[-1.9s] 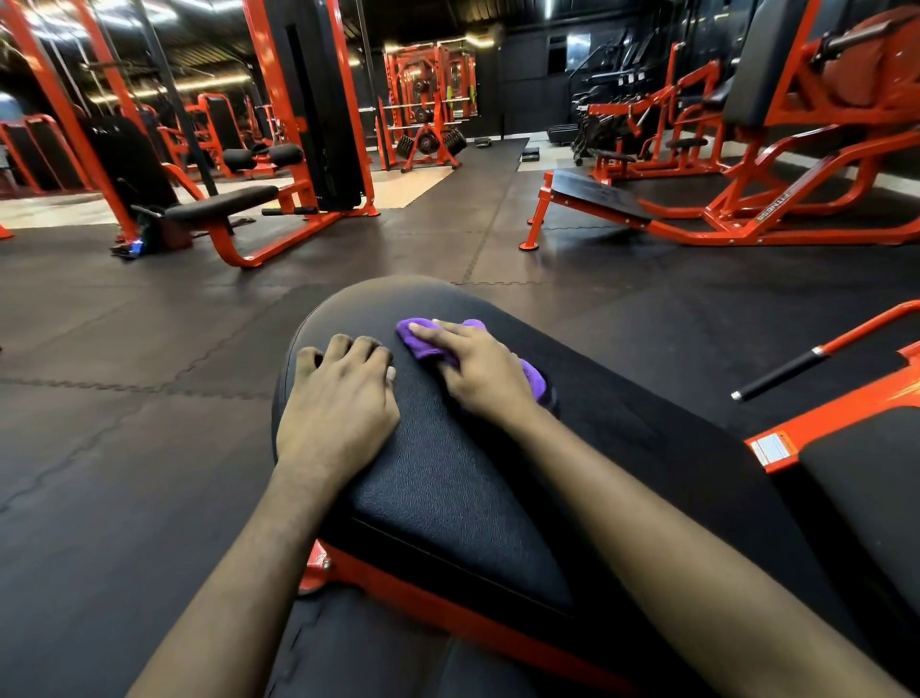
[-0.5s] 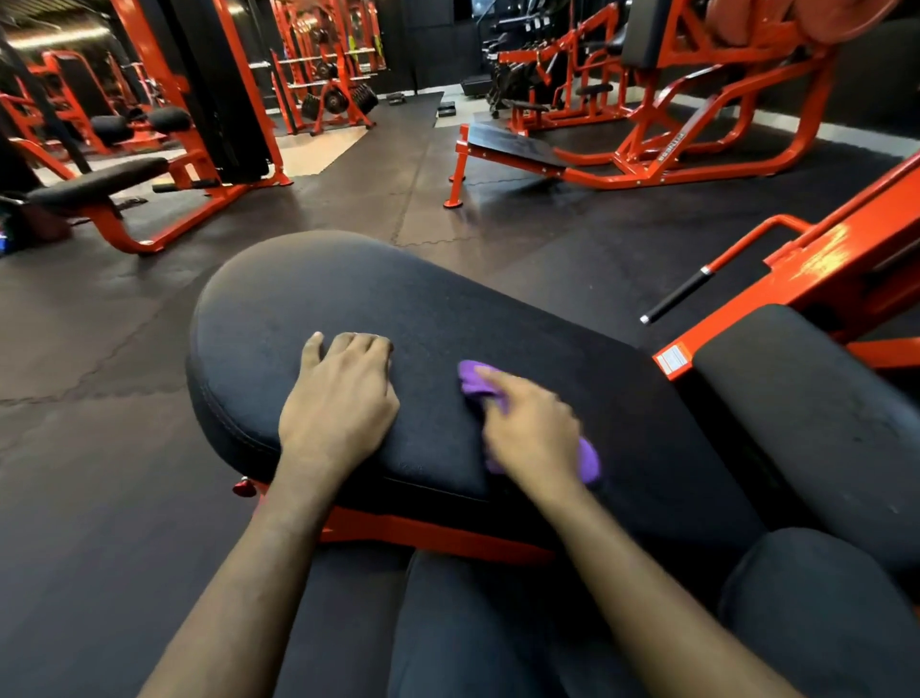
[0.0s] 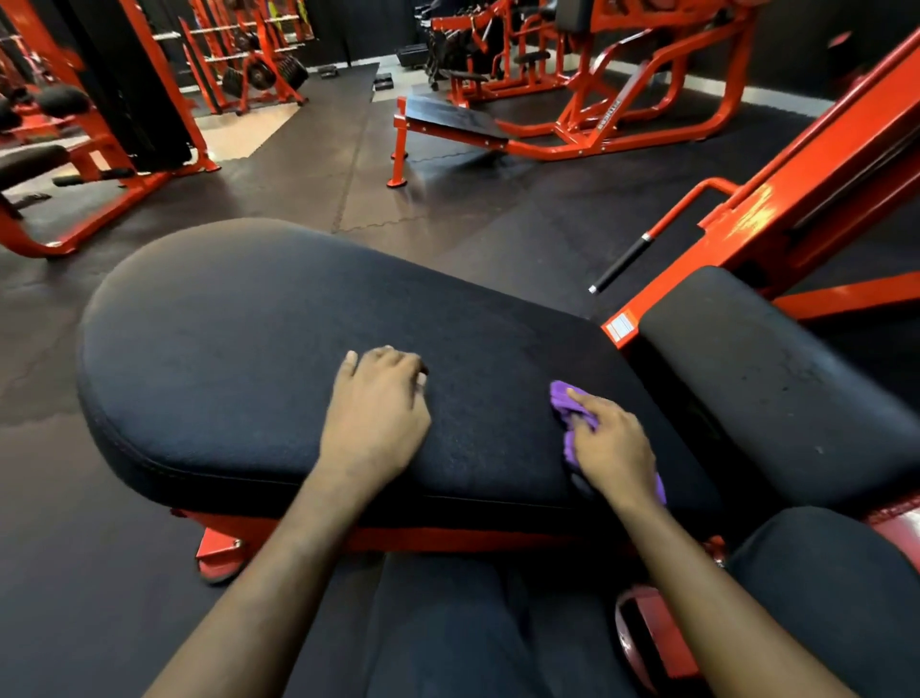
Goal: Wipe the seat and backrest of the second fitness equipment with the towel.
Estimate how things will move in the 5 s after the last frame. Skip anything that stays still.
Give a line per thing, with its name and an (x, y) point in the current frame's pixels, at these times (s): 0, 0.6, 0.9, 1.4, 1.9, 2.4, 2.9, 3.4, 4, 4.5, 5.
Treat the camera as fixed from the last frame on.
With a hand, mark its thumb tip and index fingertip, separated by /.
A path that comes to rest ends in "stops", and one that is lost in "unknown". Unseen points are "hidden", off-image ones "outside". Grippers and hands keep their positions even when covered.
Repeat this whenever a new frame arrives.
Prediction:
purple and black towel: (597, 439) (613, 445) (576, 442) (537, 353) (417, 270) (572, 327) (533, 349) (577, 415) (690, 457) (698, 464) (733, 402)
left hand: (412, 378)/(416, 380) (418, 402)/(417, 382) (417, 403)/(419, 400) (448, 382)/(432, 357) (440, 395)/(426, 376) (440, 394)/(425, 376) (445, 387)/(433, 369) (442, 387)/(432, 361) (518, 414)/(517, 396) (519, 406)/(515, 411) (691, 373)/(678, 359)
right hand: (587, 419)/(576, 393) (597, 426)/(588, 397) (529, 440)/(517, 395) (505, 333)/(498, 307) (377, 265)/(363, 244) (563, 320)/(560, 306) (508, 344)/(490, 320) (536, 403)/(525, 375) (688, 449)/(684, 427) (700, 456)/(692, 435) (775, 382)/(778, 361)

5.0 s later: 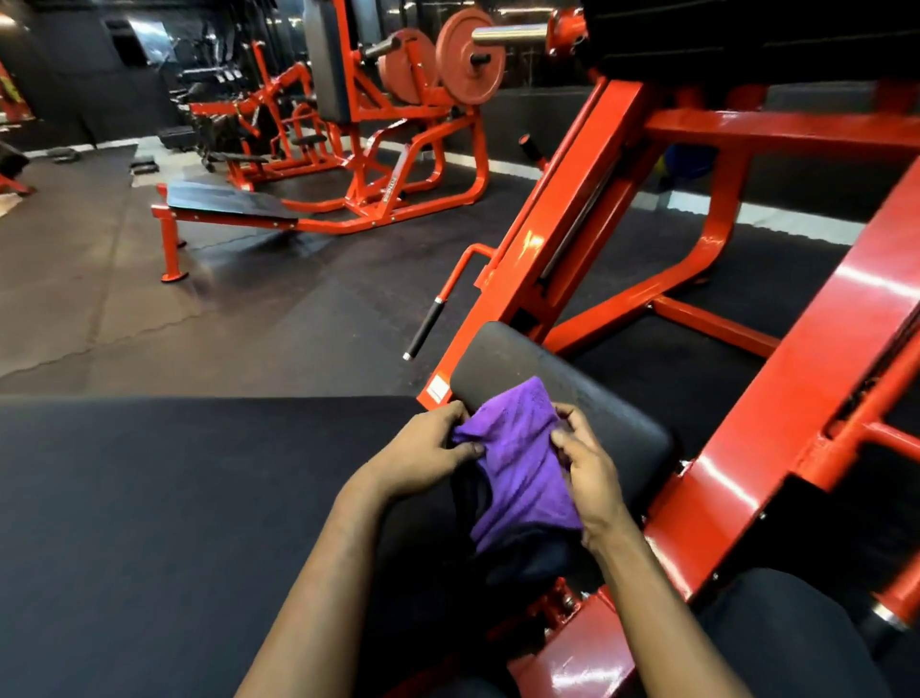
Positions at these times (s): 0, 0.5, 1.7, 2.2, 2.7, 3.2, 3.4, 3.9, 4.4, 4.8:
purple and black towel: (517, 468) (498, 423) (475, 488) (465, 471) (394, 400) (419, 410) (385, 405) (434, 421) (503, 501) (407, 549)
left hand: (477, 451)/(464, 439) (455, 403)/(442, 389) (372, 412)/(363, 408) (334, 394)/(317, 406) (304, 386)/(294, 401) (301, 387)/(290, 404) (301, 386)/(290, 403) (309, 393)/(302, 401) (333, 442)/(331, 423) (298, 482)/(305, 468)
right hand: (543, 438)/(540, 419) (534, 394)/(533, 398) (458, 458)/(476, 439) (433, 452)/(452, 430) (365, 388)/(367, 387) (405, 403)/(410, 392) (356, 402)/(358, 390) (426, 422)/(427, 408) (497, 504)/(504, 475) (376, 583)/(364, 539)

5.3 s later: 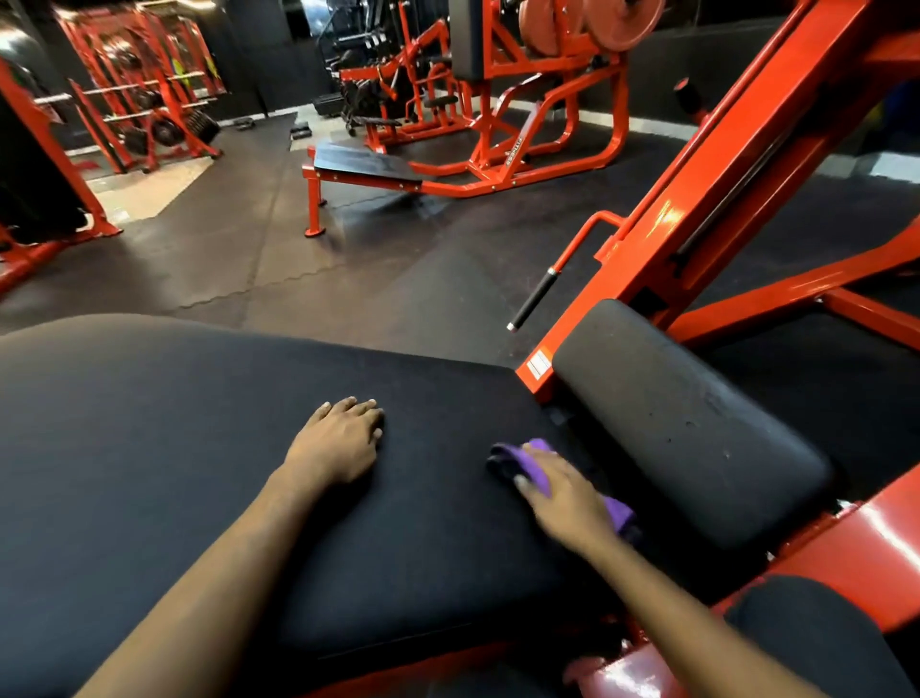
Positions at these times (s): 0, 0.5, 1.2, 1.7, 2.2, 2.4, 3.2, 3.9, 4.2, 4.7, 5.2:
purple and black towel: (546, 479) (528, 406) (474, 366) (473, 370) (315, 442) (375, 368) (232, 341) (141, 322) outside (21, 588) (438, 519)
left hand: (377, 424)/(382, 400) (382, 370)/(387, 354) (369, 359)/(384, 351) (342, 351)/(355, 340) (258, 355)/(278, 336) (227, 362)/(250, 342) outside/(24, 372) outside outside outside (123, 499)/(149, 497)
right hand: (514, 477)/(521, 444) (519, 408)/(528, 390) (460, 361)/(467, 343) (469, 380)/(465, 358) (331, 454)/(280, 441) (371, 379)/(360, 351) (191, 346)/(206, 310) (101, 337)/(123, 319) outside outside (404, 528)/(431, 499)

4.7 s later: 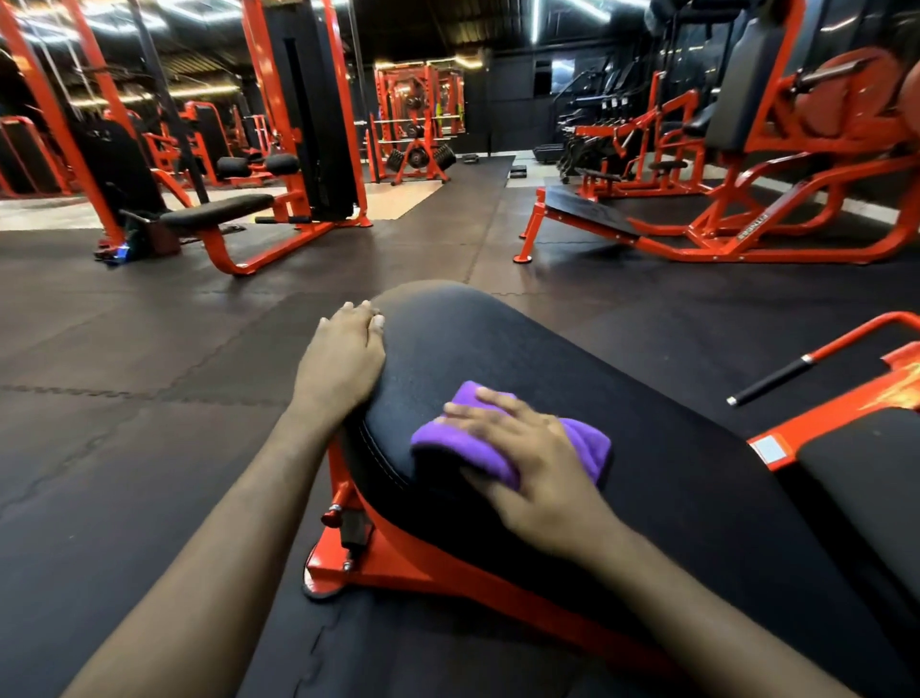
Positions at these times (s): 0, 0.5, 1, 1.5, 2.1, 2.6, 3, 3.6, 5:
purple and black towel: (506, 443) (734, 546) (813, 603) outside outside outside (919, 686) (894, 651) (794, 504)
left hand: (378, 321)/(381, 315) (526, 415)/(523, 421) (667, 525)/(664, 501) (800, 542)/(814, 503) outside outside (813, 535)/(802, 527) (797, 513)/(795, 503) (711, 416)/(686, 421)
right hand: (466, 472)/(447, 424) (705, 537)/(716, 525) (788, 594)/(799, 580) outside outside outside (904, 638)/(904, 640) (871, 609)/(849, 618) (786, 484)/(786, 490)

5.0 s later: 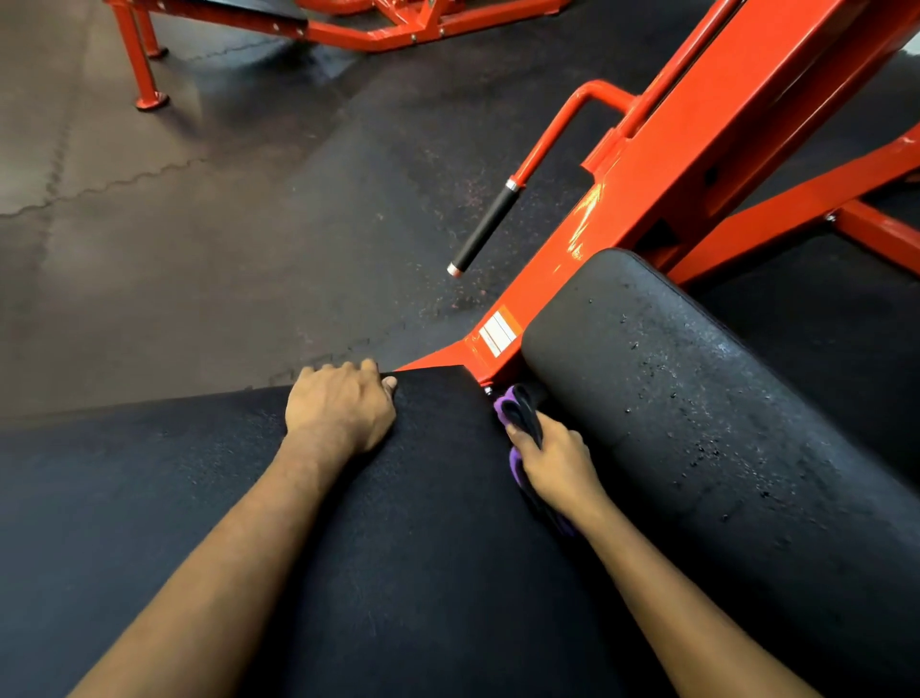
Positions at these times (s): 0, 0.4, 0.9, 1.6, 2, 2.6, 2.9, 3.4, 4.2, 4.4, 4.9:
purple and black towel: (523, 443) (415, 357) (399, 351) (193, 372) outside outside outside outside hidden hidden hidden
left hand: (388, 375)/(363, 386) (344, 367)/(325, 385) (229, 368)/(219, 399) outside outside unknown
right hand: (508, 423)/(513, 419) (411, 361)/(405, 359) (383, 357)/(387, 362) (145, 371)/(163, 374) outside outside outside outside unknown

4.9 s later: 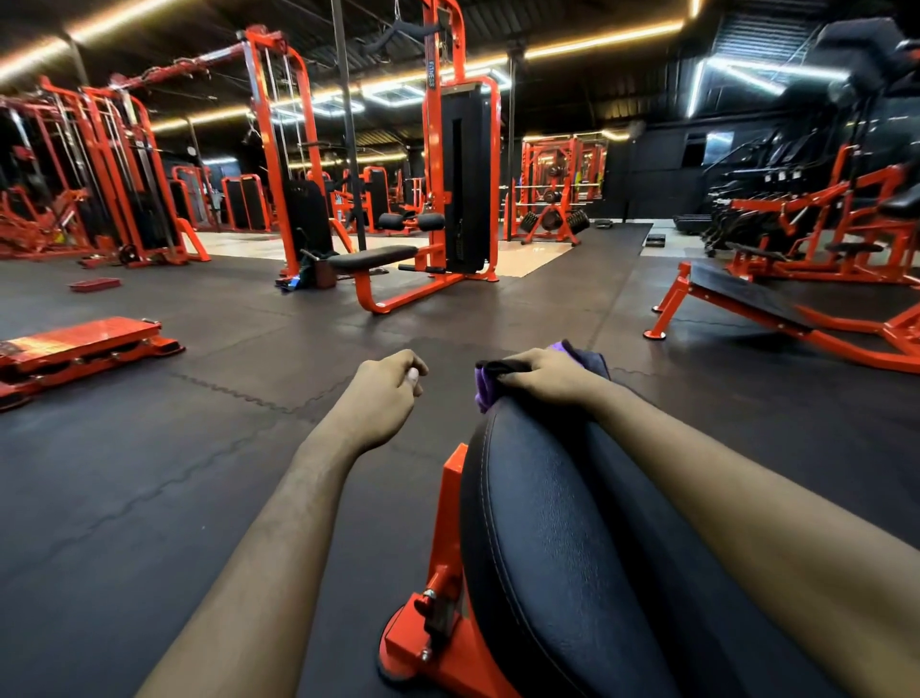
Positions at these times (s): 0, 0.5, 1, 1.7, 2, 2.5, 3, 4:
purple and black towel: (525, 374) (508, 416) (534, 563) (568, 622) (577, 626) outside outside outside
left hand: (408, 367)/(424, 375) (436, 364)/(453, 372) (451, 440)/(477, 437) (491, 404)/(482, 420) (522, 405)/(500, 392) (512, 405)/(498, 389) (625, 507)/(605, 487) (762, 635)/(743, 595)
right hand: (494, 377)/(486, 374) (471, 454)/(466, 450) (498, 651)/(486, 625) (472, 695)/(454, 599) (505, 697)/(478, 637) outside/(521, 679) outside outside

